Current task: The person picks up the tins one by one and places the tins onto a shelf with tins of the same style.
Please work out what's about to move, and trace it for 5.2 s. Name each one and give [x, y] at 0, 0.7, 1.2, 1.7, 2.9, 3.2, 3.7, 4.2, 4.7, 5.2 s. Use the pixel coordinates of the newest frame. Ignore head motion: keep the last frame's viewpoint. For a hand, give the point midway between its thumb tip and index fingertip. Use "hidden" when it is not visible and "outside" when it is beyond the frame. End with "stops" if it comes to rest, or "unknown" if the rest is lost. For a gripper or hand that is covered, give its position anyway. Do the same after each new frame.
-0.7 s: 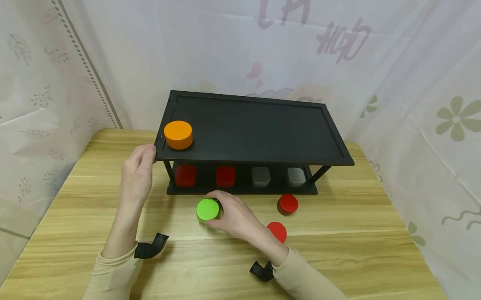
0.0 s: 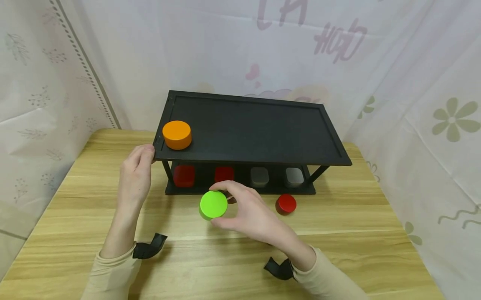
green round tin: [213, 206] [227, 175] [230, 151] [229, 139] stops
right hand: [204, 209] [218, 178] [221, 153] [220, 139] [218, 138] [219, 138] [224, 136] [240, 143] [262, 161] [274, 185]

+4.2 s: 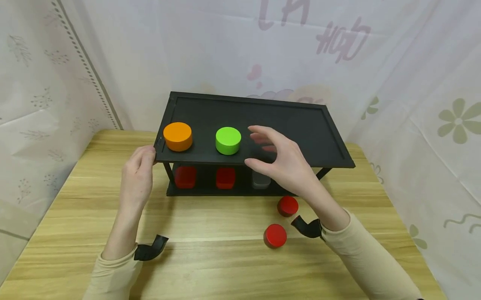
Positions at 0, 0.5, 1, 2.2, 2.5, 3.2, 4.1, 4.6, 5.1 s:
red round tin: [275, 236] [275, 236] [275, 236] [275, 236] [275, 236] [277, 234] [281, 220] [287, 200] [287, 171]
right hand: [241, 145] [263, 163] [276, 187] [268, 229] [268, 236] [270, 237] [274, 223] [279, 202] [280, 172]

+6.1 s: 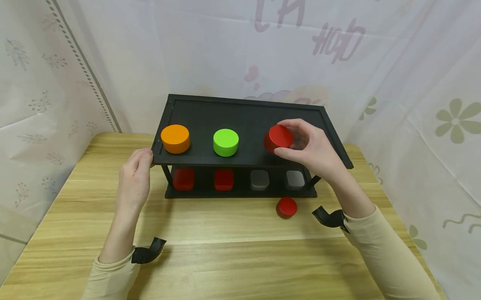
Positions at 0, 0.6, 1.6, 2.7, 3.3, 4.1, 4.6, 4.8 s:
red round tin: [279, 139] [275, 138] [271, 142] stops
right hand: [272, 138] [268, 136] [264, 140] [263, 143] [264, 141] [279, 146] [290, 155] [296, 159]

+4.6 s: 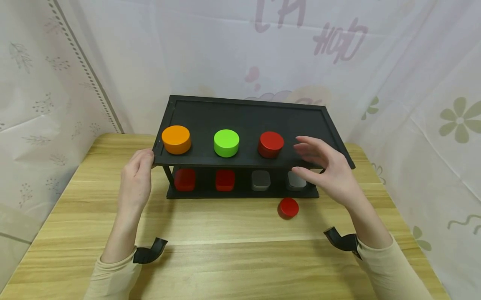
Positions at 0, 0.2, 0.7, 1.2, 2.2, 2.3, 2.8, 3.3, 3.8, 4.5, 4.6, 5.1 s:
right hand: [290, 155] [296, 160] [305, 172] [307, 184] [297, 193] [296, 194] [292, 196] [287, 198] [282, 204] [281, 210] stops

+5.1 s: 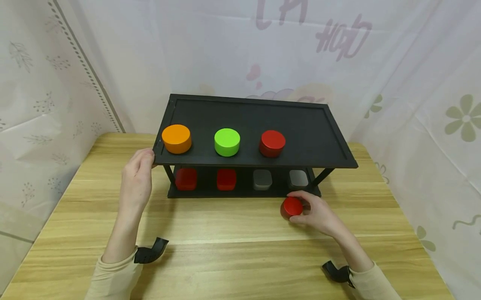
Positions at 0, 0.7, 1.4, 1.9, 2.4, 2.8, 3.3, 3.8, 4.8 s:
red round tin: [292, 208] [296, 205] [302, 200] [307, 194] [314, 186] [319, 177] [323, 160] [322, 149] [319, 146]
right hand: [284, 209] [288, 206] [294, 200] [300, 195] [306, 187] [312, 176] [317, 160] [315, 148] [312, 144]

